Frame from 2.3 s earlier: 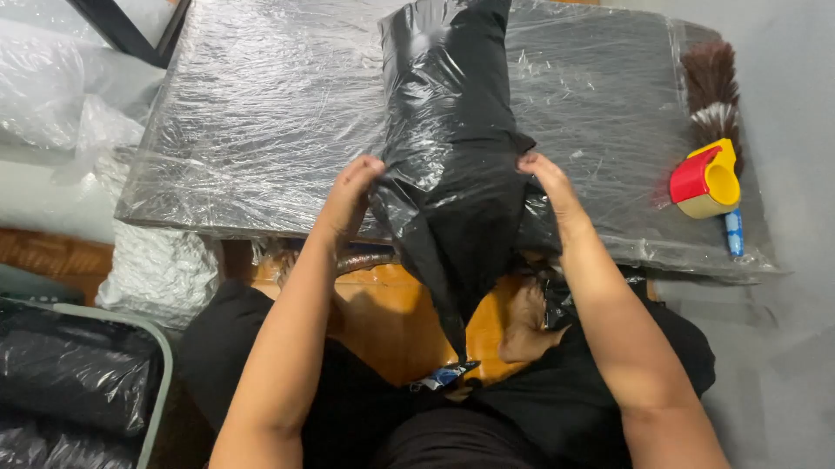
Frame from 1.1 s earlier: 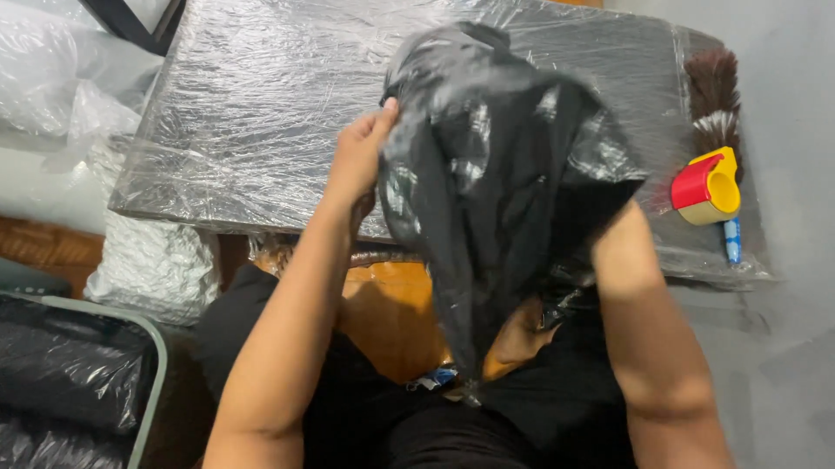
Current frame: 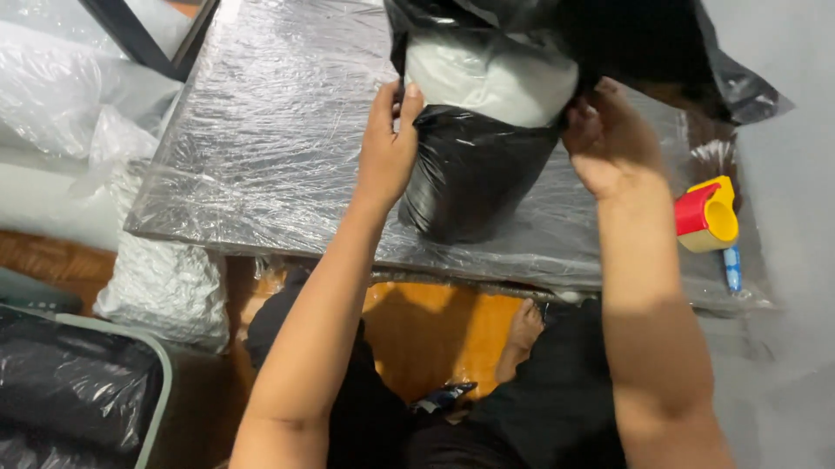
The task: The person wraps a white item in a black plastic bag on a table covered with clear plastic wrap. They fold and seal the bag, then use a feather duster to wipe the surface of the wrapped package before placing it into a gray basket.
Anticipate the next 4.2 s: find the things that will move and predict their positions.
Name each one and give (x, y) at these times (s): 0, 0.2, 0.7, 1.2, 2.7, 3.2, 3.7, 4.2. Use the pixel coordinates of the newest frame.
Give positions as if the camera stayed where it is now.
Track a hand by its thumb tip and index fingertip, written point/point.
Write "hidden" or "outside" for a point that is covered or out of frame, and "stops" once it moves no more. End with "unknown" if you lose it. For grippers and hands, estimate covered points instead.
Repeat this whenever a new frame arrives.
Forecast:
white bundle wrapped in black plastic: (489, 104) (490, 103) (490, 106) (492, 102) (489, 103) (491, 105) (477, 105) (465, 106)
left hand: (415, 95)/(416, 91) (415, 93)/(397, 72) (462, 126)/(415, 77) (466, 118)/(405, 48) (470, 118)/(404, 50) (477, 124)/(407, 51) (481, 129)/(401, 57) (479, 130)/(400, 62)
right hand: (597, 92)/(595, 90) (589, 99)/(599, 98) (590, 81)/(600, 85) (610, 82)/(610, 70) (571, 54)/(593, 39) (584, 28)/(604, 11) (539, 46)/(528, 22) (448, 61)/(475, 65)

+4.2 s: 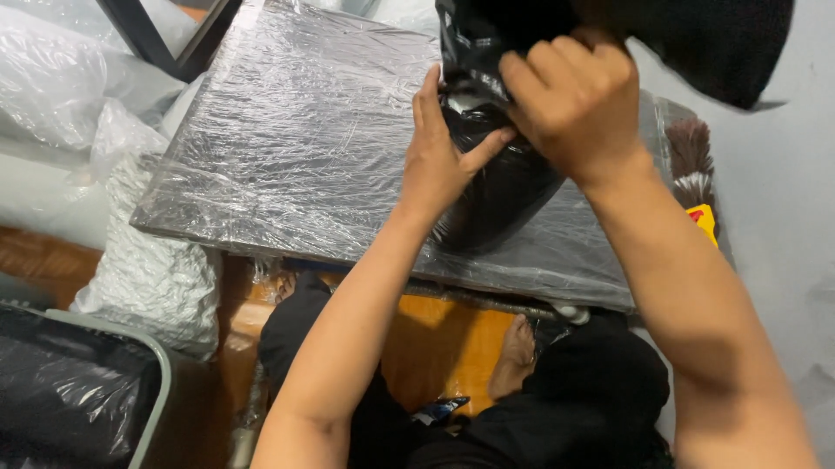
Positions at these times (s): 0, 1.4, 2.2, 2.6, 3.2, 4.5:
white bundle wrapped in black plastic: (502, 111) (526, 111) (530, 112) (538, 118) (521, 114) (487, 191)
left hand: (510, 135)/(438, 65) (505, 123)/(452, 127) (487, 130)/(483, 125) (488, 145)/(482, 150) (496, 154)/(453, 146) (455, 167)/(448, 153)
right hand: (497, 66)/(519, 72) (613, 104)/(618, 88) (572, 137)/(581, 134) (570, 157)/(583, 153) (585, 121)/(593, 97) (513, 154)/(519, 130)

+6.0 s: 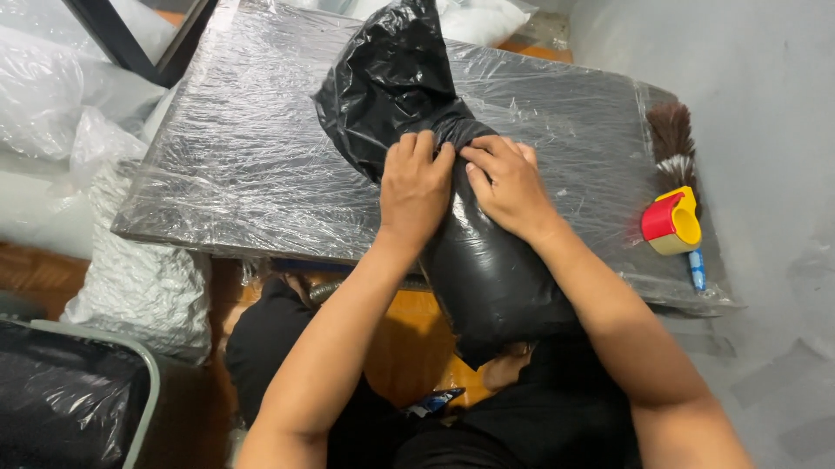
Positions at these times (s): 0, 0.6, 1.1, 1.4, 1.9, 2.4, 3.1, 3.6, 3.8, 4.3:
white bundle wrapped in black plastic: (459, 189) (468, 190) (455, 197) (448, 198) (449, 197) (443, 205) (438, 206) (444, 205) (453, 201) (488, 192)
left hand: (444, 153)/(444, 156) (453, 165)/(458, 155) (445, 163)/(441, 158) (439, 152)/(432, 157) (449, 185)/(441, 186) (443, 176)/(440, 170) (456, 193)/(452, 196) (427, 207)/(410, 187) (433, 218)/(414, 185) (508, 196)/(486, 163)
right hand: (470, 166)/(462, 154) (489, 158)/(501, 146) (479, 194)/(471, 161) (473, 203)/(457, 171) (491, 172)/(497, 157) (476, 197)/(473, 182) (469, 205)/(458, 188) (481, 196)/(472, 172) (497, 190)/(490, 170) (528, 170)/(525, 149)

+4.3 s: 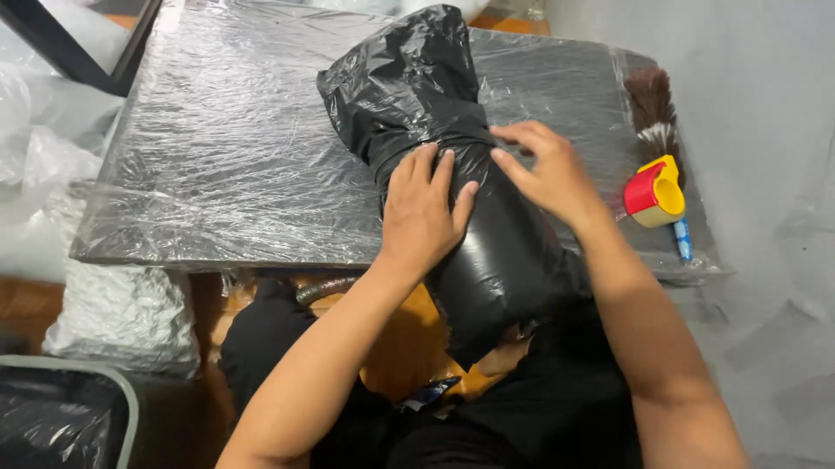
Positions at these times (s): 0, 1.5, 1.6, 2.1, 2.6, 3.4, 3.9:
white bundle wrapped in black plastic: (457, 182) (463, 181) (464, 179) (469, 177) (480, 161) (470, 160) (467, 158)
left hand: (475, 186)/(450, 153) (535, 192)/(496, 143) (529, 187)/(496, 138) (520, 211)/(478, 167) (519, 197)/(450, 167) (481, 185)/(463, 138) (488, 183)/(467, 142)
right hand: (496, 155)/(492, 133) (495, 141)/(493, 127) (497, 138)/(491, 123) (483, 139)/(489, 134) (505, 140)/(501, 120) (502, 117)/(501, 105) (489, 125)/(489, 123)

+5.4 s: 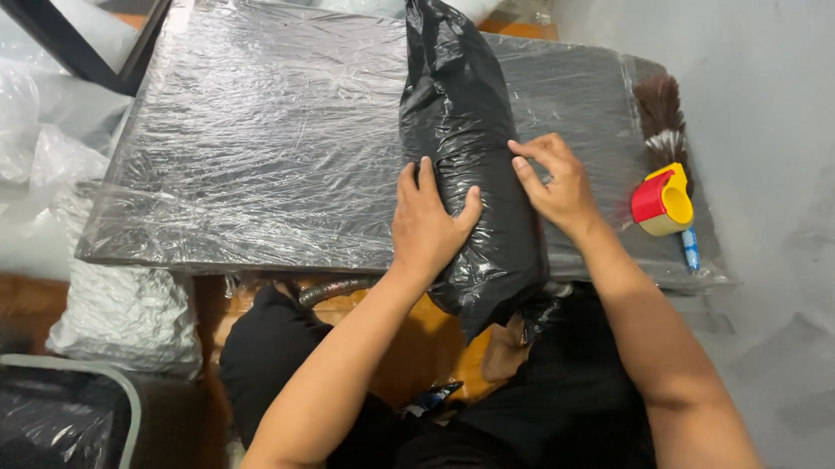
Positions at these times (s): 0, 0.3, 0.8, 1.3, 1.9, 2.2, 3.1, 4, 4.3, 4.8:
white bundle wrapped in black plastic: (470, 163) (466, 163) (467, 152) (455, 126) (440, 139) (449, 177) (431, 179) (430, 175) (431, 173) (413, 175)
left hand: (477, 195)/(424, 162) (456, 191)/(412, 168) (447, 177)/(396, 143) (425, 178)/(374, 118) (346, 153)/(370, 136) (387, 201)/(378, 188) (475, 211)/(451, 158) (469, 214)/(446, 164) (466, 219)/(442, 171) (421, 217)/(398, 168)
right hand: (517, 159)/(510, 146) (515, 156)/(516, 139) (510, 155)/(533, 116) (509, 180)/(561, 123) (508, 171)/(539, 106) (490, 178)/(510, 132) (456, 133)/(457, 124) (458, 152)/(458, 147) (471, 163)/(468, 154) (451, 174)/(458, 155)

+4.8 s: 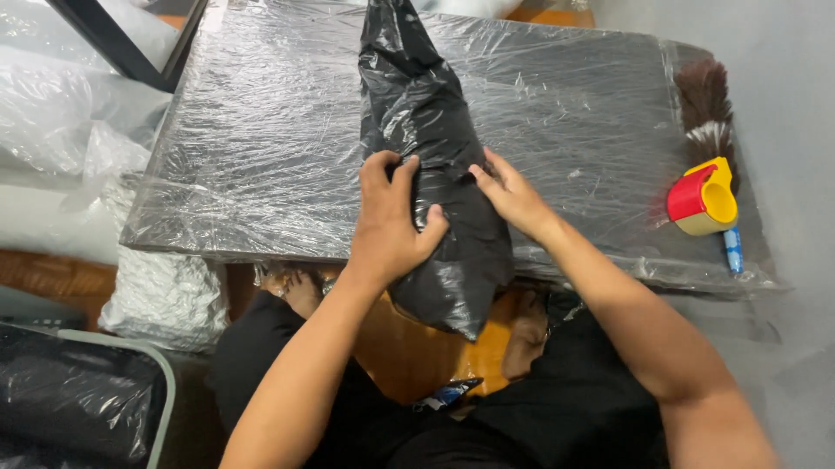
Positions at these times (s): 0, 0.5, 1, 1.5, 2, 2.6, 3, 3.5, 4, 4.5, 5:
white bundle wrapped in black plastic: (433, 169) (437, 163) (432, 166) (431, 164) (412, 166) (411, 167) (413, 164) (473, 110) (484, 119) (469, 128) (479, 124)
left hand: (439, 212)/(417, 162) (441, 203)/(386, 145) (444, 204)/(412, 173) (442, 209)/(407, 186) (433, 218)/(360, 177) (427, 221)/(366, 188) (379, 157)/(340, 179) (426, 178)/(380, 96) (454, 217)/(398, 110) (434, 232)/(387, 129) (428, 241)/(383, 133)
right hand: (473, 168)/(481, 149) (484, 179)/(484, 145) (479, 189)/(485, 174) (474, 216)/(489, 193) (472, 218)/(473, 182) (469, 203)/(466, 181) (469, 137)/(467, 149) (515, 185)/(542, 105) (511, 204)/(534, 136) (487, 220)/(522, 144) (486, 237)/(517, 160)

